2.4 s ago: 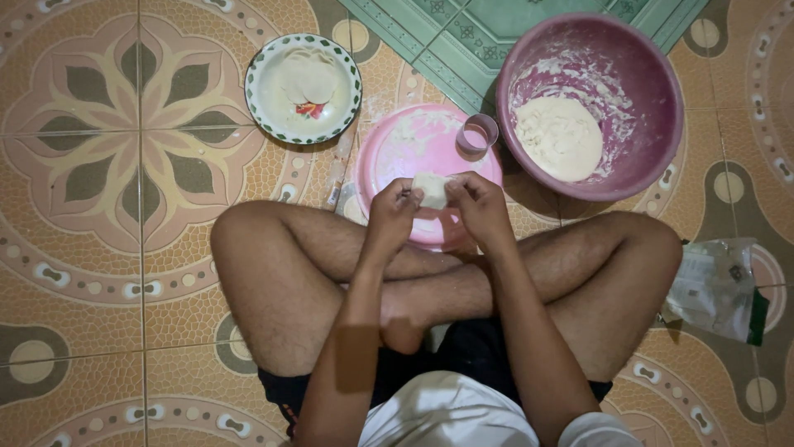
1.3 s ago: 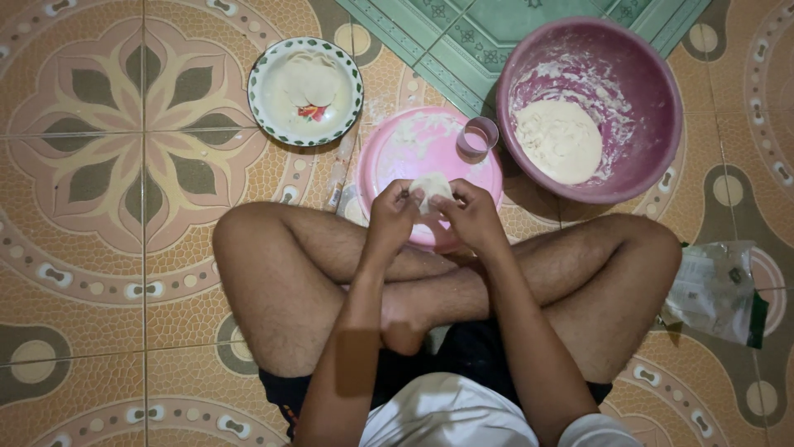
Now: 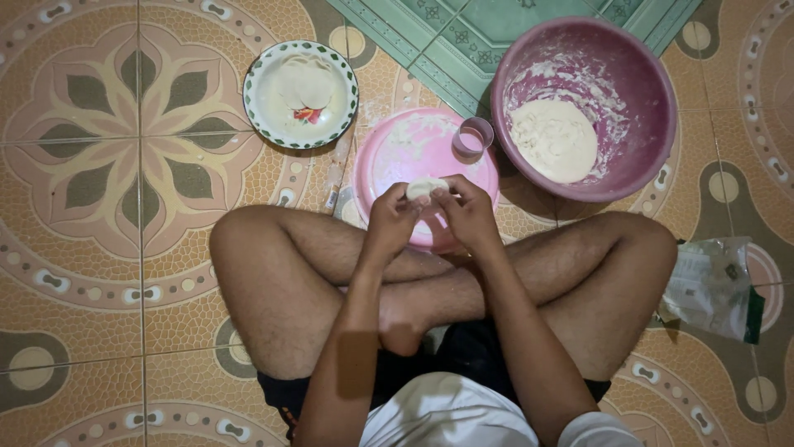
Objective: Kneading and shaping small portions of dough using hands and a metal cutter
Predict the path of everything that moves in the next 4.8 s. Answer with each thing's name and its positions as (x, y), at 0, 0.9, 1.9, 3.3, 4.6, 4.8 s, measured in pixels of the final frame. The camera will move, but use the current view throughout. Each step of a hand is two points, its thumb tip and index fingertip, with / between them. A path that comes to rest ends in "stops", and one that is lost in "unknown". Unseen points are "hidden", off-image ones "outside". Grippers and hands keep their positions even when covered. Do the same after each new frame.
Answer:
left hand: (423, 211)/(423, 194) (418, 195)/(421, 187) (414, 198)/(409, 174) (415, 199)/(408, 189) (420, 194)/(413, 180) (419, 196)/(416, 185)

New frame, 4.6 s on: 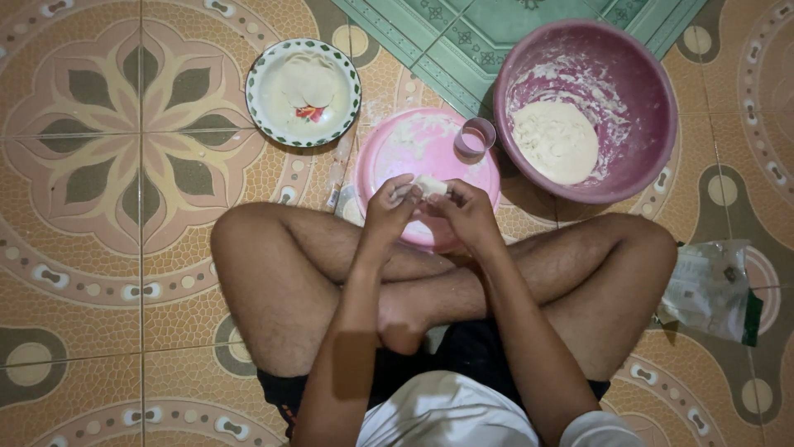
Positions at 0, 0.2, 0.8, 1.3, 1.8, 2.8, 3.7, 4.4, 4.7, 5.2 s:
left hand: (423, 192)/(415, 179) (421, 194)/(419, 184) (426, 208)/(427, 193) (430, 198)/(430, 189) (430, 200)/(429, 188) (424, 197)/(422, 179) (429, 207)/(431, 191) (428, 199)/(426, 187) (429, 201)/(429, 191) (428, 198)/(425, 185)
right hand: (429, 199)/(430, 189) (433, 197)/(428, 190) (434, 196)/(433, 190) (435, 193)/(436, 190) (440, 190)/(437, 187) (440, 191)/(437, 191) (445, 187)/(443, 183) (437, 195)/(437, 190) stops

